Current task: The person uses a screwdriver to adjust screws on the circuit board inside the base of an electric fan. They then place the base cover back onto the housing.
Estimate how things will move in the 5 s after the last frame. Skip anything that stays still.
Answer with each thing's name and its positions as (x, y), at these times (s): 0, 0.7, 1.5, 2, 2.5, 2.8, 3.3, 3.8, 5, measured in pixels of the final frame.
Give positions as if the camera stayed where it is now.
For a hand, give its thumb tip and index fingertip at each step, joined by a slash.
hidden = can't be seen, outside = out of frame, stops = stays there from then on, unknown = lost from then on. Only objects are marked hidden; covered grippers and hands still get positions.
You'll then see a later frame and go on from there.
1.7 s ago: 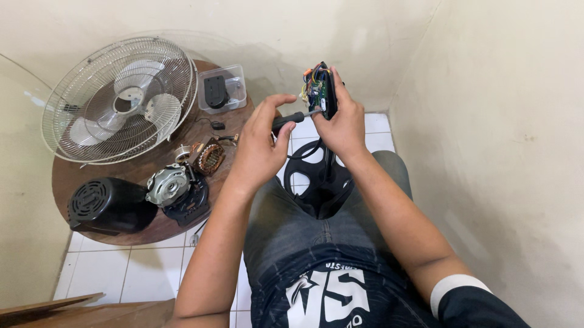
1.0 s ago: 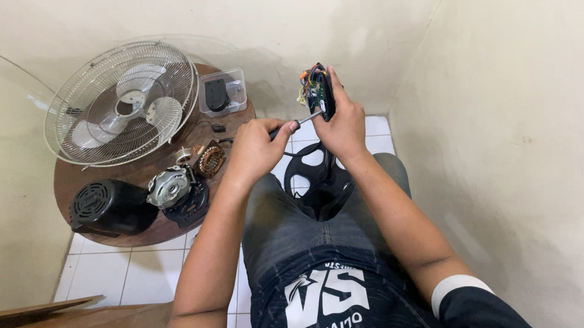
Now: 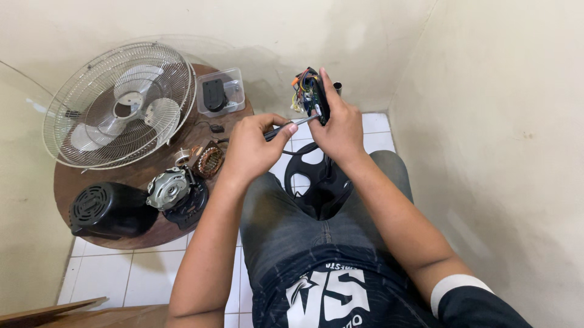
black-handled screwdriver: (288, 127) (302, 131) (302, 128) (287, 128) (298, 140) (291, 137) (298, 137) (297, 136) (292, 136)
left hand: (294, 127)/(287, 127) (306, 141)/(301, 129) (302, 137)/(300, 127) (291, 135)/(287, 124) (302, 141)/(300, 133) (297, 134)/(295, 124) (301, 138)/(297, 131) (300, 138)/(295, 131) (302, 133)/(300, 124)
right hand: (315, 114)/(323, 66) (317, 120)/(325, 77) (316, 114)/(327, 68) (314, 113)/(316, 91) (320, 104)/(311, 101) (320, 103)/(314, 100) (318, 102)/(314, 103) (316, 104)/(314, 104) (292, 100)/(290, 80)

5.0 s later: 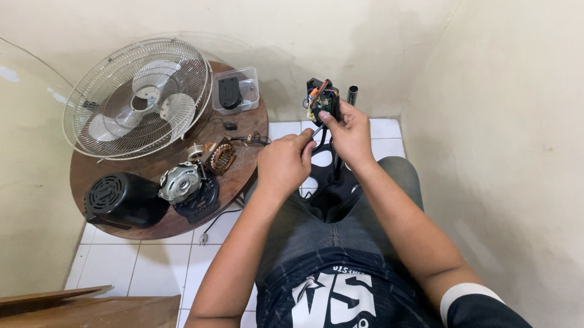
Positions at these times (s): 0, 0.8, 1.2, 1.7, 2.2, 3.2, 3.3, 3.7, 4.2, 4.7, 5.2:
black-handled screwdriver: (310, 137) (308, 138) (311, 130) (310, 124) (313, 124) (312, 124) (310, 125) (310, 126) (311, 126) (314, 129) (320, 133)
black fan control housing with circuit board: (323, 102) (325, 101) (334, 99) stops
left hand: (321, 135)/(318, 125) (306, 143)/(295, 133) (312, 129)/(301, 130) (300, 131)/(294, 123) (303, 127)/(299, 119) (300, 125)/(298, 121) (296, 125)/(296, 127) (296, 125)/(298, 125) (301, 132)/(283, 100) (305, 130)/(307, 124) (321, 146)/(317, 133)
right hand: (312, 101)/(310, 81) (322, 112)/(319, 100) (332, 105)/(328, 99) (345, 96)/(335, 90) (346, 96)/(335, 91) (346, 97)/(338, 89) stops

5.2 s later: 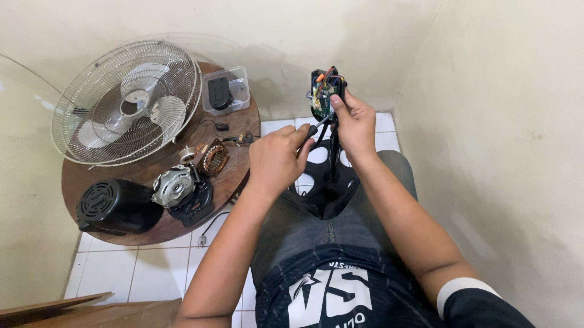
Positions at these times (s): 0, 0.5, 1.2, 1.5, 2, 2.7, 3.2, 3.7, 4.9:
black-handled screwdriver: (311, 130) (314, 124) (317, 126) (309, 130) (318, 128) (301, 131) (293, 129) (296, 131) (290, 136)
black fan control housing with circuit board: (328, 96) (324, 95) (324, 97) (324, 100) (325, 100) (330, 98) (322, 111) (321, 113) (331, 103)
left hand: (312, 143)/(308, 130) (312, 138)/(313, 124) (317, 133)/(311, 130) (314, 129)/(308, 129) (318, 139)/(311, 134) (303, 138)/(298, 129) (297, 132)/(294, 124) (298, 133)/(297, 124) (292, 137)/(290, 128)
right hand: (332, 96)/(327, 85) (329, 94)/(324, 82) (330, 96)/(324, 84) (329, 100)/(324, 86) (328, 100)/(324, 89) (340, 95)/(333, 86) (337, 108)/(325, 101) (310, 121)/(316, 103) (320, 111)/(331, 90)

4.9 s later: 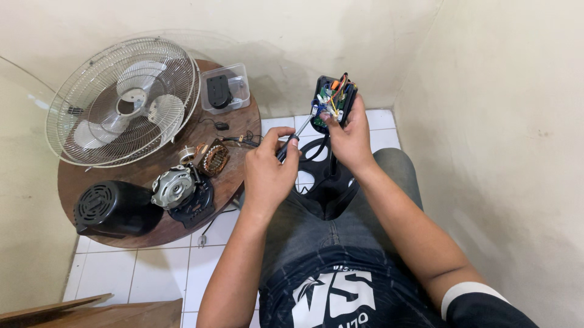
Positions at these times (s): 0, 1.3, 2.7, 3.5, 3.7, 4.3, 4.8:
black-handled screwdriver: (292, 139) (294, 137) (296, 128) (293, 130) (291, 132) stops
left hand: (294, 140)/(292, 131) (295, 139)/(285, 137) (291, 132)/(290, 128) (296, 136)/(289, 129) (294, 133)/(288, 123) (292, 144)/(290, 130) (293, 137)/(280, 149)

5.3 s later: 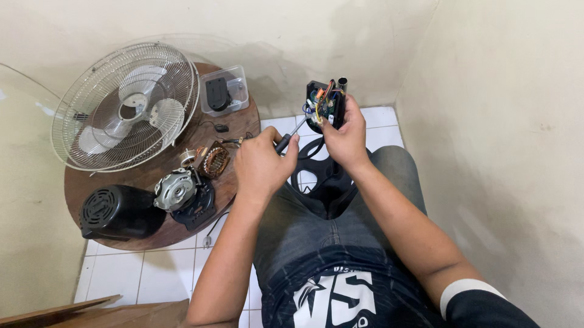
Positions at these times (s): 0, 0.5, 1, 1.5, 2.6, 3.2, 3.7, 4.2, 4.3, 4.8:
black-handled screwdriver: (287, 138) (287, 138) (290, 136) (283, 138) (290, 135) (290, 134) (301, 126) (302, 122) (302, 122) (291, 125)
left hand: (295, 138)/(279, 146) (295, 139)/(283, 146) (297, 143)/(285, 144) (290, 138)/(280, 144) (296, 140)/(289, 132) (297, 137)/(287, 139) (299, 140)/(294, 130) (292, 145)/(295, 124) (293, 145)/(296, 122) (293, 136)/(286, 121)

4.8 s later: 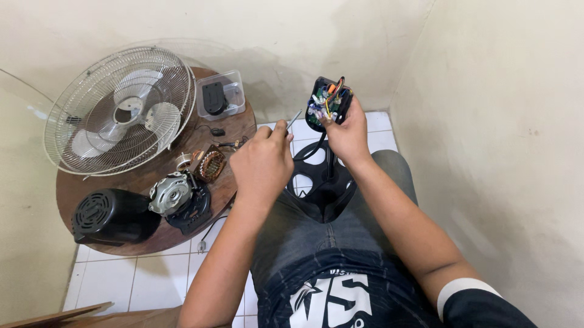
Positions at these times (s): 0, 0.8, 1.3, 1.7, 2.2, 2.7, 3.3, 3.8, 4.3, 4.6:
left hand: (290, 138)/(283, 123) (293, 136)/(291, 145) (292, 135)/(280, 149) (297, 141)/(278, 142) (291, 136)/(282, 131) (288, 139)/(282, 135) (281, 134)/(276, 146) (289, 140)/(282, 134) (284, 131)/(279, 137) (291, 137)/(284, 133)

